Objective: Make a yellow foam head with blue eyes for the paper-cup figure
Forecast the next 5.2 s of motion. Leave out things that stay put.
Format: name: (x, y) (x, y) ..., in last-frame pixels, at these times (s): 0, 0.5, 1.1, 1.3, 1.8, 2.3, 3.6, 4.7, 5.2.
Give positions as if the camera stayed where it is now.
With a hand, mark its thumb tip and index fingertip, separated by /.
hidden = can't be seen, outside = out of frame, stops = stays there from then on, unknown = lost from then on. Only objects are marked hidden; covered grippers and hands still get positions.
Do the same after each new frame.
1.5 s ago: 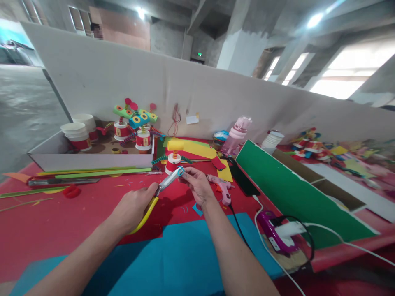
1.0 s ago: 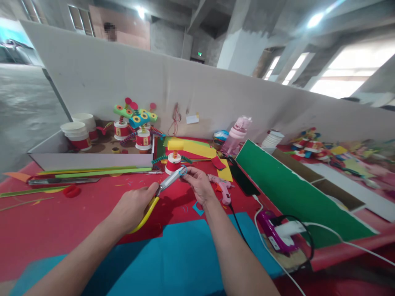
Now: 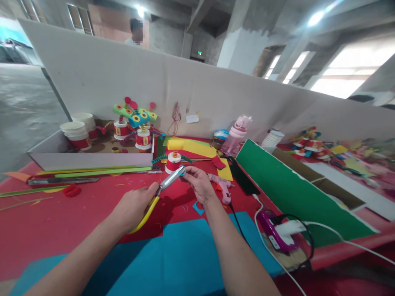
scissors with red and yellow handles: (159, 191) (159, 190) (159, 190) (158, 191) (158, 191) (158, 191) (158, 192) (73, 211) (73, 211)
small blue foam circle: (183, 173) (183, 172) (183, 173) (183, 172) (184, 172) (184, 172) (184, 173) (183, 170) (197, 164)
left hand: (152, 198)/(156, 194) (152, 197)/(155, 195) (151, 197)/(155, 194) (151, 198)/(155, 193) (151, 198)/(155, 195) (152, 198)/(155, 195) (151, 198)/(155, 196) (65, 212)/(72, 199) (187, 206)/(194, 193)
right hand: (181, 173)/(181, 172) (181, 174)/(180, 173) (180, 175)/(180, 174) (180, 175)/(180, 173) (183, 173)/(182, 172) (181, 175)/(181, 173) (182, 175)/(181, 174) (196, 164)/(185, 166) (196, 163)/(198, 161)

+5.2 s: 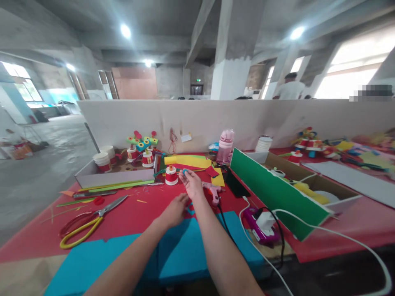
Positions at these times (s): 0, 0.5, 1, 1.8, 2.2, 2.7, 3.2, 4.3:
small blue foam circle: (183, 173) (180, 172) (174, 159) (172, 167) (168, 195) (173, 196) (172, 195) (172, 199)
left hand: (180, 207)/(186, 197) (172, 204)/(183, 203) (162, 198)/(171, 200) unknown
right hand: (183, 172)/(185, 171) (181, 172)/(183, 170) (176, 159)/(178, 160) (173, 168)/(173, 168) (169, 194)/(171, 192) (177, 194)/(176, 194) (174, 198)/(172, 197) (157, 185)/(157, 185)

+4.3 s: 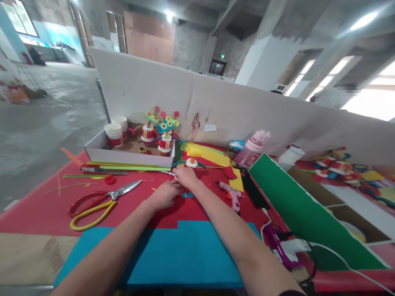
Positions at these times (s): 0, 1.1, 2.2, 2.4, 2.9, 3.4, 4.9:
white marker pen: (172, 174) (208, 178) (206, 186) (205, 185) (205, 189) (206, 191) (204, 193)
right hand: (176, 176)/(174, 176) (223, 171)/(216, 172) (201, 181)/(202, 183) (200, 181)/(198, 183) (194, 184)/(196, 188) (192, 186)/(196, 191) (190, 189)/(194, 193)

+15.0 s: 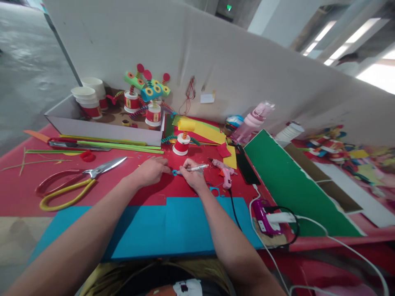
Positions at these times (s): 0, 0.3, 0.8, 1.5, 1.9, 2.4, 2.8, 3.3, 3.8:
white marker pen: (196, 168) (197, 168) (197, 168) (197, 168) (202, 165) (207, 166) (203, 167) stops
left hand: (161, 171)/(172, 175) (161, 172)/(172, 175) (160, 172)/(172, 175) (161, 172)/(172, 175) (161, 171)/(172, 175) (167, 170)/(176, 173) (171, 175)/(180, 175) stops
right hand: (180, 166)/(184, 170) (181, 166)/(185, 170) (181, 166)/(185, 169) (181, 166)/(185, 169) (186, 162)/(190, 167) (193, 161)/(197, 166) (189, 165)/(193, 168) stops

